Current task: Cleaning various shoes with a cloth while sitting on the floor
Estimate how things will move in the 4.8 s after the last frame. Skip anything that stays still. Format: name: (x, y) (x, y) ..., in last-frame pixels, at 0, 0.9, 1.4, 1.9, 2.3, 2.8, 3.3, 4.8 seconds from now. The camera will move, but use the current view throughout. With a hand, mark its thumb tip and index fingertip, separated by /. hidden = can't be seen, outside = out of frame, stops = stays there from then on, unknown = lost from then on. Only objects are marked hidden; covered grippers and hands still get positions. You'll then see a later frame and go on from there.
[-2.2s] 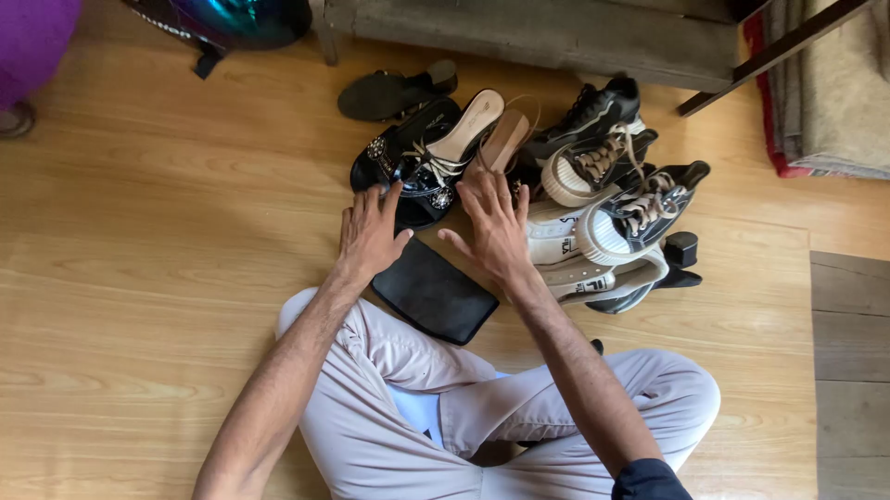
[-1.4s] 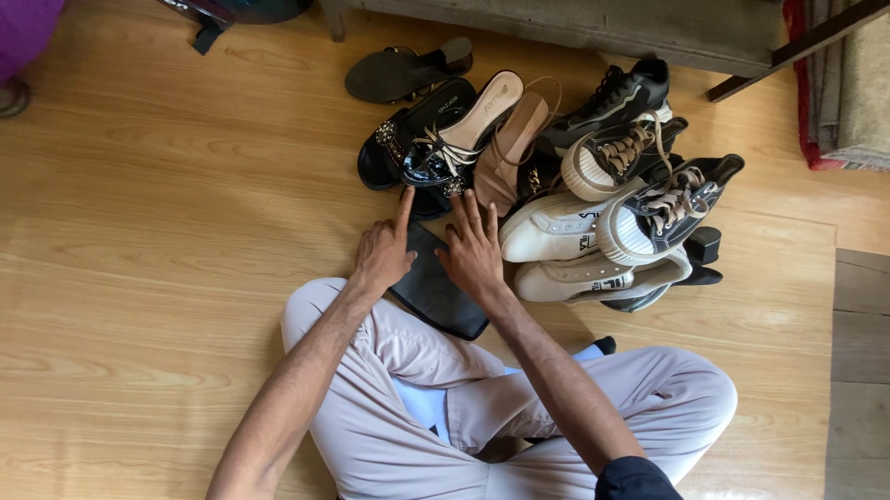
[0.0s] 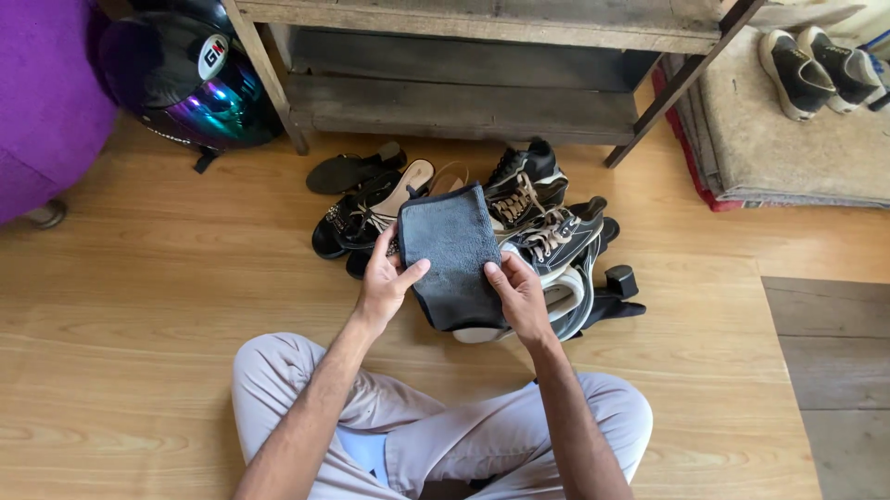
dark grey cleaning cloth: (451, 258) (449, 235) (441, 247) (481, 265) (499, 241) (544, 234) (473, 187) (450, 265)
left hand: (424, 260)/(402, 220) (477, 317)/(448, 236) (379, 253)/(395, 220) (412, 228)/(413, 187) (441, 215)/(428, 168) (510, 248)/(528, 193) (465, 248)/(467, 181) (427, 286)/(420, 241)
right hand: (490, 264)/(482, 261) (435, 280)/(440, 233) (510, 232)/(503, 226) (568, 221)/(574, 211) (549, 249)/(575, 204) (566, 222)/(564, 198) (468, 231)/(475, 201) (479, 274)/(485, 256)

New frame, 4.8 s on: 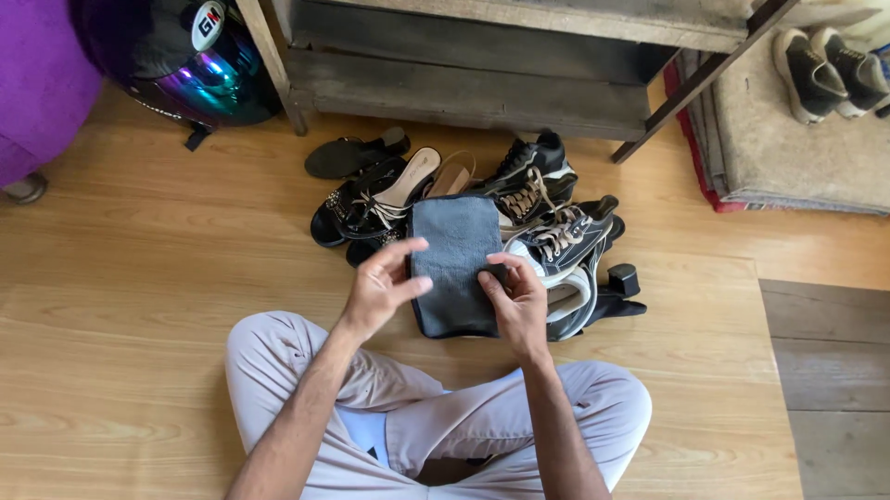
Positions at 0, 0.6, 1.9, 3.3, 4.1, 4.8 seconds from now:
dark grey cleaning cloth: (456, 265) (419, 273) (401, 295) (450, 296) (556, 236) (565, 248)
black heeled sandal with cream straps and insole: (391, 194) (391, 194) (391, 194) (384, 206) (492, 254) (502, 252)
left hand: (431, 285)/(424, 238) (405, 291)/(402, 273) (382, 292)/(368, 269) (382, 212)/(371, 220) (498, 272)/(485, 261) (521, 270)/(511, 225)
right hand: (484, 274)/(491, 256) (453, 290)/(452, 274) (388, 295)/(400, 278) (445, 282)/(448, 273) (554, 259)/(540, 222) (546, 273)/(540, 234)

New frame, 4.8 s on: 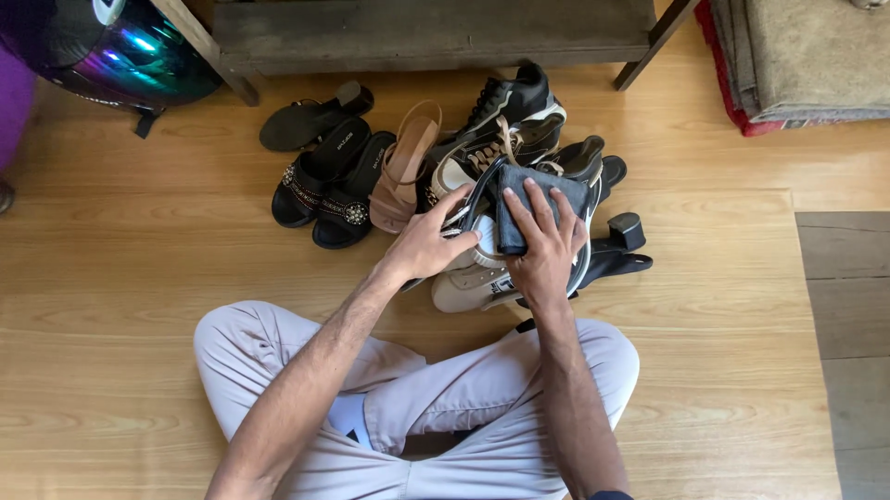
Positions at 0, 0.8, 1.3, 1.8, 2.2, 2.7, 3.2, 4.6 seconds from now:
dark grey cleaning cloth: (537, 206) (527, 206) (537, 214) (423, 253) (423, 268) (454, 241) (463, 247) (435, 225)
black heeled sandal with cream straps and insole: (460, 218) (463, 216) (420, 247) (365, 252) (360, 263) (358, 279) (355, 277) (313, 255)
left hand: (483, 238)/(473, 184) (475, 236)/(471, 187) (444, 231)/(455, 202) (355, 230)/(397, 221) (356, 236)/(391, 237) (367, 275)/(385, 231) (367, 281)/(377, 227) (352, 278)/(348, 217)
right hand: (519, 236)/(504, 192) (521, 250)/(495, 193) (547, 245)/(538, 179) (441, 266)/(403, 217) (414, 276)/(397, 241) (439, 216)/(440, 203) (449, 226)/(446, 209) (458, 257)/(419, 216)

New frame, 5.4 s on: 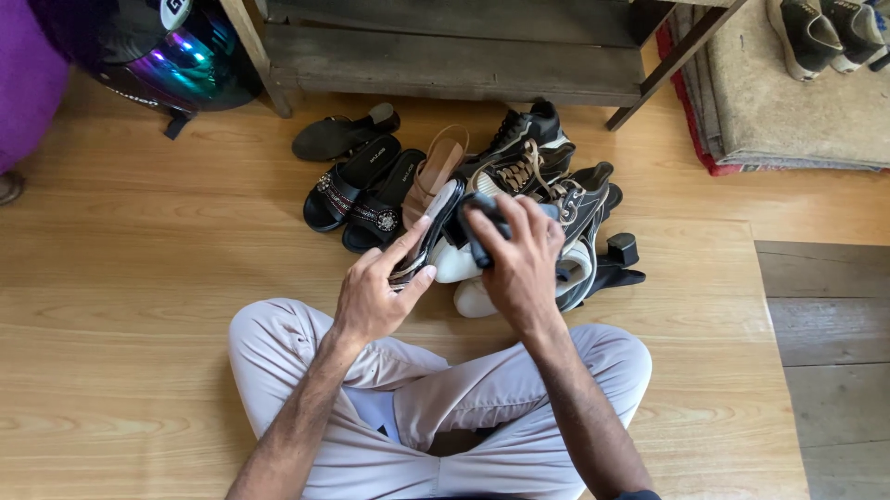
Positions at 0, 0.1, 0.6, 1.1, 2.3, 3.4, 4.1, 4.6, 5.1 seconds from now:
dark grey cleaning cloth: (484, 225) (484, 233) (495, 226) (488, 233) (472, 238) (480, 220) (494, 209) (453, 237) (465, 221)
black heeled sandal with cream straps and insole: (428, 235) (423, 234) (415, 228) (413, 224) (410, 246) (423, 236) (416, 250) (412, 240) (397, 258)
left hand: (432, 270)/(427, 216) (426, 268)/(422, 216) (417, 264)/(410, 212) (418, 260)/(410, 210) (424, 276)/(423, 231) (432, 266)/(424, 219) (416, 248)/(425, 214) (387, 217)/(419, 221) (376, 238)/(414, 270)
right hand: (492, 246)/(467, 212) (479, 259)/(450, 229) (495, 248)/(471, 224) (483, 255)/(457, 234) (485, 264)/(453, 227) (496, 244)/(469, 207) (488, 215)/(474, 180) (446, 246)/(436, 212) (465, 238)/(460, 195)

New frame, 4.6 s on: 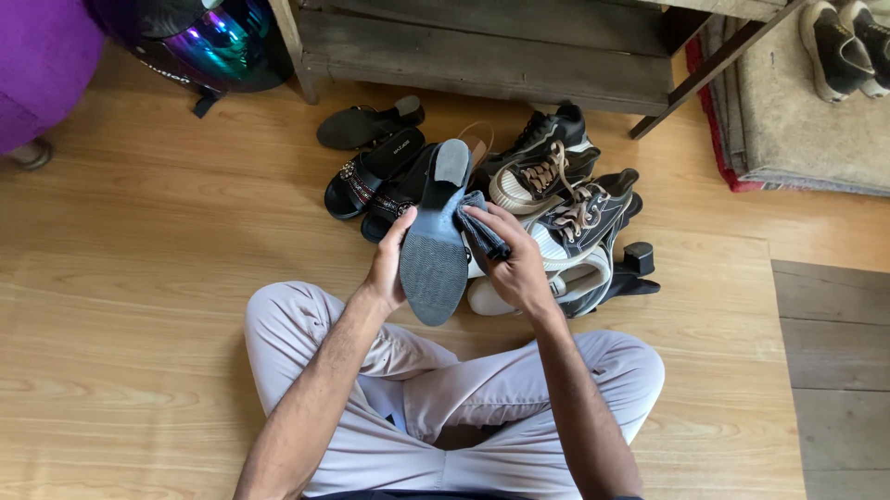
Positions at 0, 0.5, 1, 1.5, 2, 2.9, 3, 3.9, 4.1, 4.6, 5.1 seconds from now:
dark grey cleaning cloth: (481, 232) (493, 217) (499, 212) (484, 232) (492, 243) (501, 256) (496, 259) (488, 264) (490, 266) (501, 248) (520, 240)
black heeled sandal with cream straps and insole: (438, 232) (420, 249) (425, 264) (431, 255) (444, 256) (451, 246) (446, 253) (435, 263) (436, 262) (450, 251) (453, 247)
left hand: (416, 207)/(446, 214) (400, 228)/(436, 262) (411, 238)/(435, 264) (418, 226)/(437, 237) (434, 240)/(441, 218) (459, 259)/(454, 209) (458, 250)/(458, 203) (446, 252)/(448, 207) (448, 259)/(449, 208) (453, 299)/(450, 232) (463, 282)/(448, 231)
right hand: (473, 240)/(466, 205) (491, 234)/(491, 191) (504, 232)/(489, 192) (489, 252)/(473, 211) (492, 262)/(480, 221) (485, 216)/(491, 224) (477, 219)/(484, 228) (470, 242)/(477, 237) (471, 244)/(477, 238) (476, 233)/(484, 216) (513, 218)/(534, 195)

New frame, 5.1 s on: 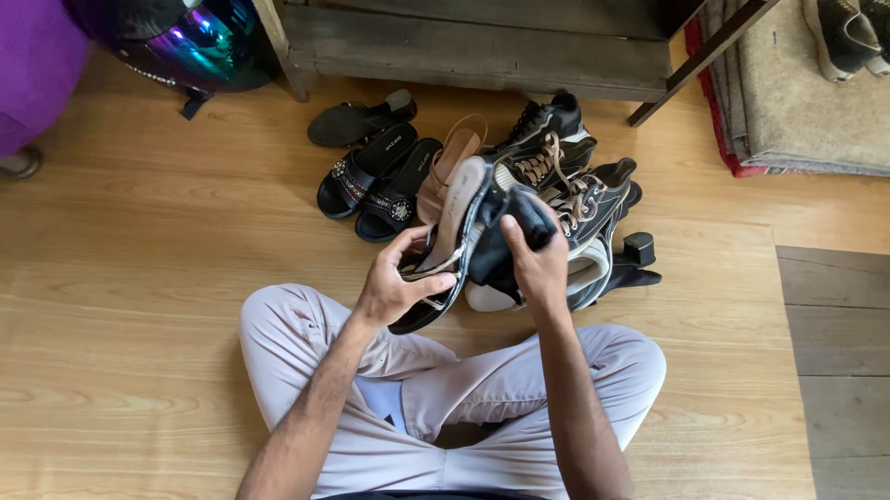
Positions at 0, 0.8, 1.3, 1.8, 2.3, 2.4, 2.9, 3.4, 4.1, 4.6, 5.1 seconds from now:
dark grey cleaning cloth: (513, 236) (489, 231) (481, 238) (481, 246) (493, 233) (476, 244) (481, 232) (470, 251) (485, 230) (487, 229) (479, 233)
black heeled sandal with cream straps and insole: (445, 246) (437, 233) (434, 237) (434, 240) (436, 246) (438, 246) (437, 257) (434, 256) (437, 258) stops
left hand: (457, 281)/(441, 229) (448, 270)/(417, 221) (439, 272)/(414, 224) (436, 275)/(414, 228) (431, 280)/(416, 235) (433, 278)/(420, 236) (426, 285)/(420, 243) (425, 281)/(420, 243) (430, 286)/(421, 246) (429, 290)/(424, 252) (426, 287)/(420, 255)
right hand: (506, 214)/(526, 189) (495, 251)/(473, 211) (493, 254)/(463, 224) (488, 262)/(460, 236) (498, 245)/(476, 222) (480, 259)/(452, 234) (482, 248)/(460, 224) (460, 274)/(442, 254) (466, 245)/(450, 235) (476, 244)/(459, 239) (469, 252)/(451, 241)

